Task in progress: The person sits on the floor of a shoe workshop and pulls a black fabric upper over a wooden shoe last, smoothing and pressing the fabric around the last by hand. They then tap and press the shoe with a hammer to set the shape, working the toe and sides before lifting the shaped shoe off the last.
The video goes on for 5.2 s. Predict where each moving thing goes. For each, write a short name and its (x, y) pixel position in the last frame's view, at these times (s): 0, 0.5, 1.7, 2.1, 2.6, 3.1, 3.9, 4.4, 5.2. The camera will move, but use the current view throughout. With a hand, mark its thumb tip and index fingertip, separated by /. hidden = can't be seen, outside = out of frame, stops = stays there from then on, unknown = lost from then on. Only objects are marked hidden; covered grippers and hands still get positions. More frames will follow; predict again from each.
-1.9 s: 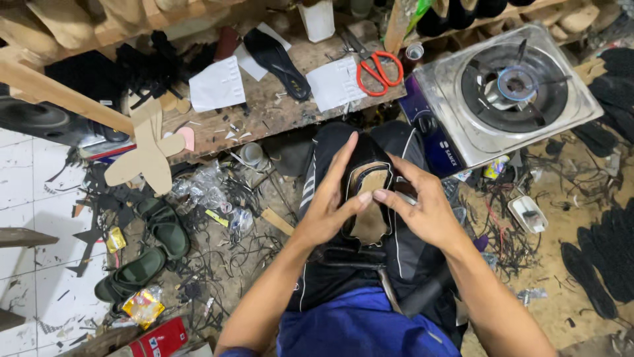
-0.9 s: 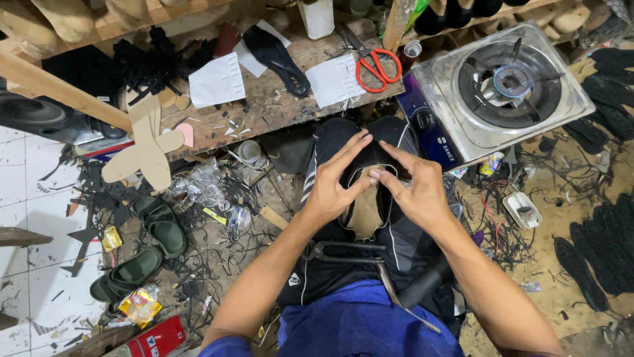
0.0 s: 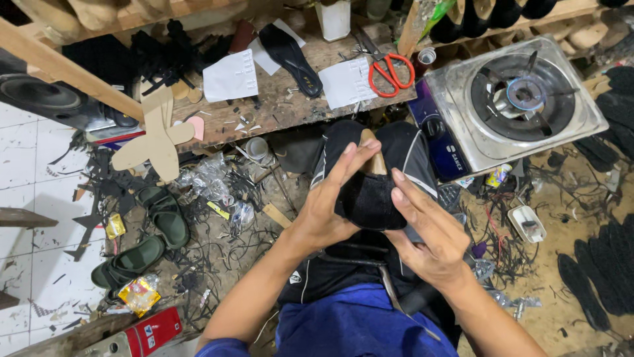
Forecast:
wooden shoe last with black fabric upper: (371, 188) (379, 189) (359, 132) (367, 141) (342, 122) (338, 130) (330, 132) (361, 155) (357, 184)
left hand: (380, 210)/(350, 148) (379, 212)/(388, 167) (353, 167)/(356, 150) (362, 173)/(360, 159) (324, 126)/(336, 119) (314, 122)/(327, 112) (307, 126)/(322, 119) (358, 195)/(348, 152) (341, 138)/(334, 108)
right hand: (382, 223)/(394, 189) (393, 225)/(400, 196) (382, 216)/(411, 179) (370, 215)/(411, 194) (391, 221)/(395, 211) (388, 227)/(388, 220) (385, 226)/(385, 219) (371, 225)/(394, 193) (400, 211)/(389, 203)

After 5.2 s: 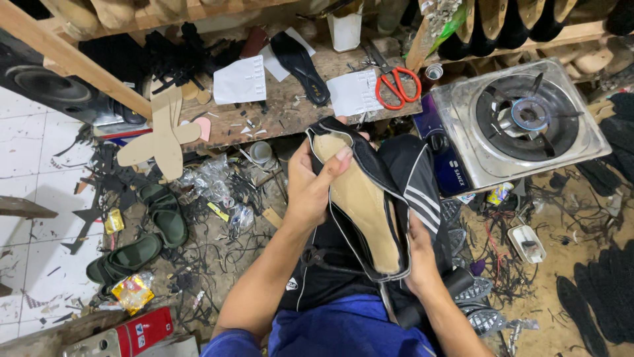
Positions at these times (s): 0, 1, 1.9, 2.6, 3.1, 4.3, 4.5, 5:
wooden shoe last with black fabric upper: (361, 198) (382, 195) (387, 208) (390, 210) (389, 197) (530, 138) (459, 162) (350, 166)
left hand: (347, 151)/(342, 120) (375, 163)/(386, 146) (394, 177)/(399, 159) (399, 196)/(408, 160) (387, 170)/(389, 147) (363, 170)/(375, 160) (384, 173)/(397, 163) (332, 195)/(337, 166)
right hand: (403, 228)/(392, 219) (407, 168)/(399, 154) (409, 191)/(413, 180) (408, 176)/(412, 168) (417, 210)/(413, 176) (535, 152)/(545, 132) (465, 199)/(476, 168) (361, 270)/(393, 216)

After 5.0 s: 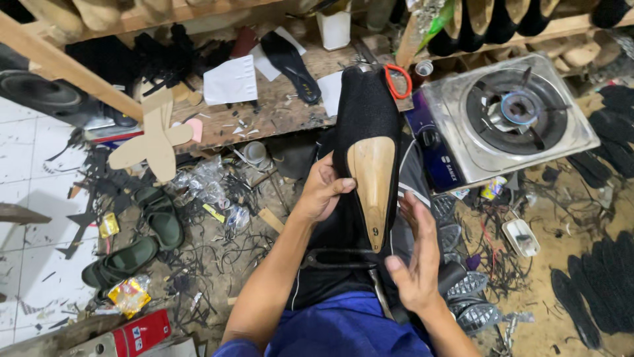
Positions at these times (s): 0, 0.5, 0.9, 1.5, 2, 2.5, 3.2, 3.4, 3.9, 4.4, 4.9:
wooden shoe last with black fabric upper: (369, 154) (352, 172) (387, 143) (432, 127) (418, 141) (413, 148) (408, 142) (407, 144) (406, 155) (393, 157) (394, 166)
dark metal pincers: (339, 260) (339, 260) (320, 260) (477, 143) (481, 133) (467, 175) (447, 161) (433, 163) (425, 165) (411, 158) (413, 161)
left hand: (352, 183)/(356, 155) (315, 132)/(335, 117) (397, 130)/(385, 90) (444, 125)/(446, 95) (431, 140)/(438, 112) (424, 149)/(434, 123) (421, 150)/(436, 117) (419, 152)/(427, 112) (415, 162)/(432, 119) (397, 144)/(408, 117) (403, 139)/(413, 123)
right hand: (391, 256)/(422, 200) (419, 226)/(379, 213) (336, 276)/(336, 249) (454, 155)/(474, 154) (455, 145)/(470, 147) (466, 180)/(457, 185) (446, 168)/(435, 174) (428, 166)/(424, 174) (452, 198)/(447, 177) (428, 173)/(432, 164) (435, 181)/(437, 169)

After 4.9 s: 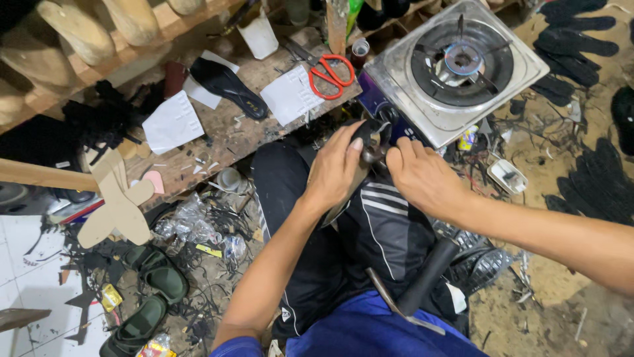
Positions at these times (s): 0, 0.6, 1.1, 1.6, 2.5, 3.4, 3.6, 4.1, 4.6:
wooden shoe last with black fabric upper: (357, 169) (364, 167) (366, 168) (369, 172) (353, 185) (350, 189) (346, 191) (353, 199) (351, 209)
dark metal pincers: (374, 157) (380, 152) (389, 149) (398, 153) (366, 283) (373, 283) stops
black-handled cobbler's hammer: (425, 280) (425, 280) (425, 280) (425, 280) (425, 280) (461, 172) (372, 161) (378, 155) (366, 175)
left hand: (356, 140)/(361, 121) (365, 138)/(368, 121) (367, 140)/(371, 126) (372, 141)/(377, 128) (345, 134)/(359, 122) (354, 158)/(355, 141) (350, 159)/(347, 140) (354, 167)/(347, 141) (354, 173)/(347, 148)
right hand: (402, 170)/(400, 158) (418, 167)/(414, 155) (400, 168)/(408, 154) (398, 169)/(403, 177) (398, 298)/(386, 270) (434, 196)/(443, 159) (366, 170)/(374, 154) (371, 171)/(377, 153) (359, 182)/(367, 162)

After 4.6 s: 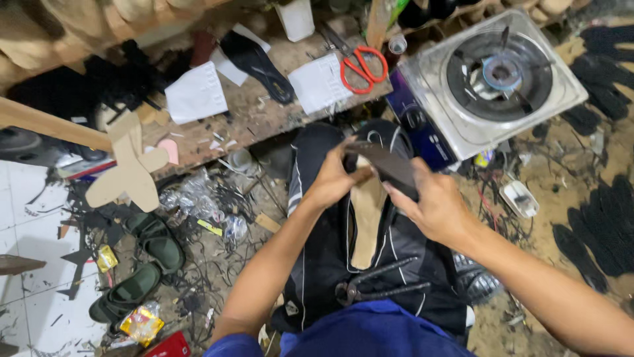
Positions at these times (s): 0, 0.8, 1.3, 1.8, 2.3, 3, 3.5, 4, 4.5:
wooden shoe last with black fabric upper: (366, 208) (370, 209) (369, 204) (368, 204) (351, 159) (378, 167) (370, 193) (347, 131) (381, 168)
dark metal pincers: (374, 286) (374, 286) (374, 286) (374, 286) (360, 292) (367, 294) (367, 294) (360, 283) (418, 192)
black-handled cobbler's hammer: (394, 177) (420, 186) (412, 176) (444, 316) (489, 339) stops
left hand: (374, 173)/(370, 146) (355, 153)/(375, 143) (373, 171)/(374, 146) (373, 182)/(370, 164) (357, 148)/(343, 116) (355, 184)/(360, 148) (312, 156)/(336, 123) (341, 129)/(315, 98) (355, 150)/(365, 114)
right hand: (385, 183)/(395, 163) (401, 196)/(413, 183) (398, 183)/(402, 176) (450, 284)/(444, 281) (362, 298)/(359, 274) (372, 262)/(407, 214) (381, 278)/(378, 215) (368, 289)/(367, 273) (409, 229)/(412, 220)

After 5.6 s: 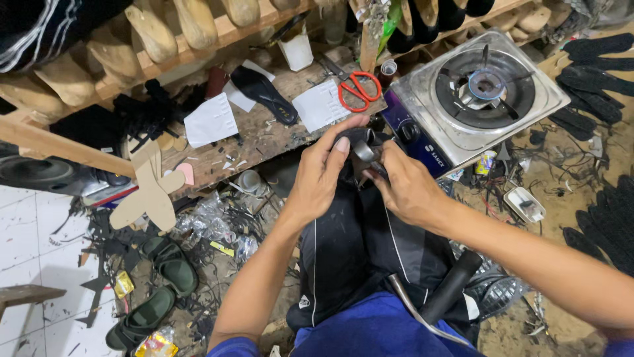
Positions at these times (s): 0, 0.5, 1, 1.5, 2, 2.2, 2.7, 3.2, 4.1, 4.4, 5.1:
wooden shoe last with black fabric upper: (357, 154) (345, 158) (350, 158) (347, 162) (344, 171) (344, 173) (338, 185) (332, 197) (325, 202) (320, 205) (306, 206)
dark metal pincers: (369, 156) (351, 146) (358, 152) (354, 165) (351, 179) (351, 183) (342, 207) (344, 239) (331, 233) (329, 234) (299, 250)
left hand: (343, 140)/(359, 119) (322, 141)/(336, 118) (331, 154)/(323, 99) (326, 160)/(317, 106) (328, 170)/(317, 118) (328, 174)/(314, 124) (322, 194)/(314, 147) (316, 211)/(308, 162) (311, 220)/(303, 179) (305, 225)/(297, 185) (289, 229)/(289, 203)
right hand: (372, 177)/(378, 154) (376, 173)/(379, 153) (395, 172)/(390, 155) (385, 182)/(383, 170) (380, 198)/(377, 186) (365, 207)/(367, 192) (354, 225)/(355, 213) (347, 247)/(336, 248) (333, 250)/(345, 242) (336, 254)/(335, 243) (300, 270)/(309, 255)

